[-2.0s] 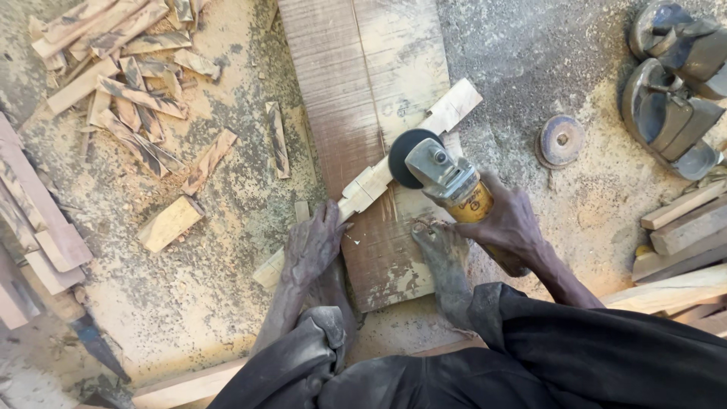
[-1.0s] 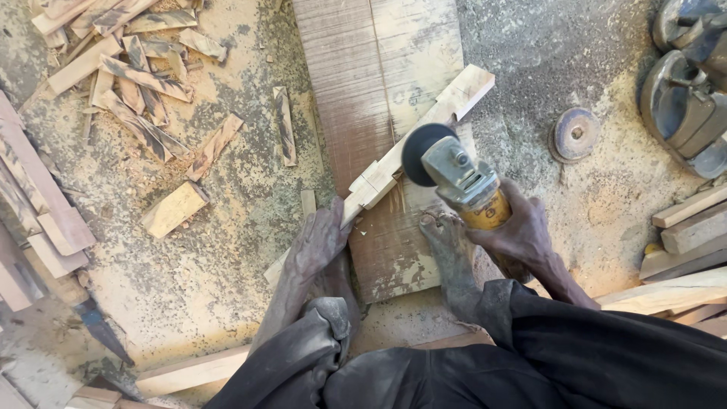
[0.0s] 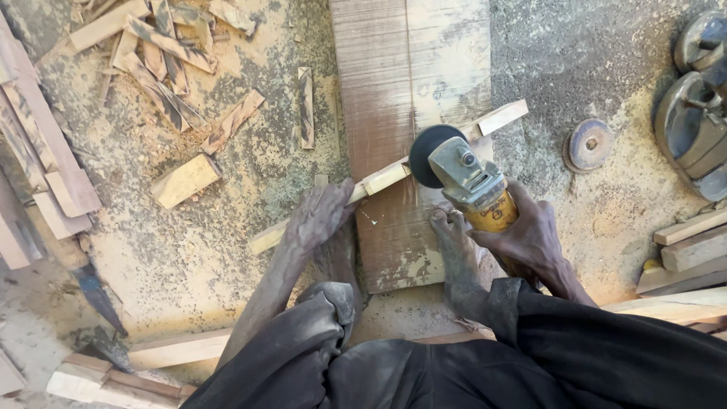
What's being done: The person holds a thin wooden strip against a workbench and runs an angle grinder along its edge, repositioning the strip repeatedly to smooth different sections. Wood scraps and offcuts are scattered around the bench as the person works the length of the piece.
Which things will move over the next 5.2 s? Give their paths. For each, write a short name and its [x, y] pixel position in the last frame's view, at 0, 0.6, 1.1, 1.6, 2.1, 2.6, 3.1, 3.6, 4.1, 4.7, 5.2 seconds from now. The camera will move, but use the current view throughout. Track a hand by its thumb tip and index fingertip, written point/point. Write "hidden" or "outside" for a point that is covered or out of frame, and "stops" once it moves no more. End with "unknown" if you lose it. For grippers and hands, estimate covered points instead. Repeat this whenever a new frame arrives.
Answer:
yellow angle grinder: [469, 182] [463, 180] [476, 173] [467, 174] [461, 171] [461, 171] [463, 180] [468, 181] [462, 169] [459, 171] [465, 185]
right hand: [474, 233]/[494, 186] [470, 233]/[491, 184] [475, 226]/[504, 197] [470, 226]/[492, 187] [464, 223]/[487, 185] [462, 224]/[487, 188] [465, 231]/[488, 191] [467, 231]/[493, 190] [462, 221]/[486, 188] [456, 222]/[481, 193] [461, 235]/[486, 203]

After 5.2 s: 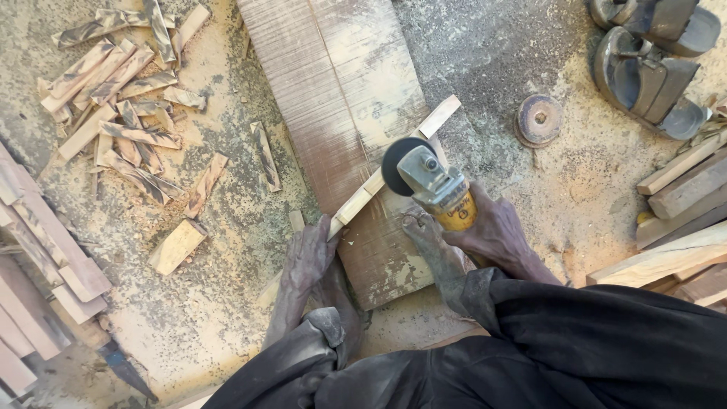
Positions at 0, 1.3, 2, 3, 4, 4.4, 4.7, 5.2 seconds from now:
yellow angle grinder: [436, 186] [447, 187] [444, 189] [432, 175] [430, 175] [435, 178] [448, 191] [423, 195]
right hand: [444, 234]/[461, 198] [454, 234]/[473, 195] [454, 236]/[473, 197] [439, 223]/[462, 183] [440, 223]/[462, 186] [441, 226]/[463, 180] [458, 241]/[473, 194] [427, 238]/[452, 209]

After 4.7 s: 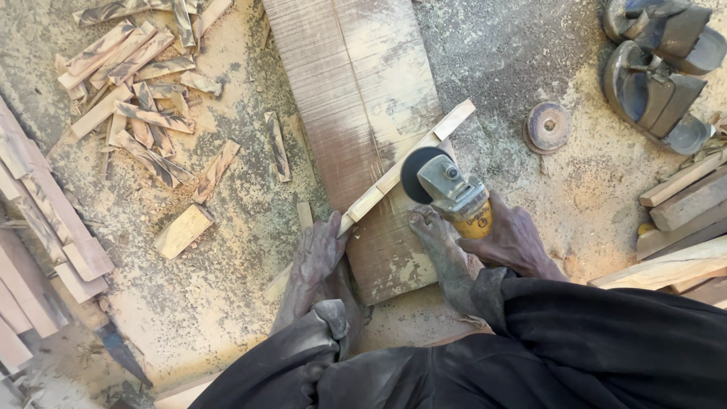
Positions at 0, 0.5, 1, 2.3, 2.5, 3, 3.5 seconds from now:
yellow angle grinder: [454, 193] [429, 196] [430, 197] [440, 184] [432, 194] [434, 195] [454, 188]
long notched pale wooden strip: [368, 200] [353, 200] [351, 203] [365, 203] stops
right hand: [462, 242]/[479, 197] [431, 238]/[456, 212] [440, 245]/[466, 190] [450, 232]/[466, 193] [448, 238]/[464, 203] [445, 242]/[464, 205] [457, 238]/[476, 202]

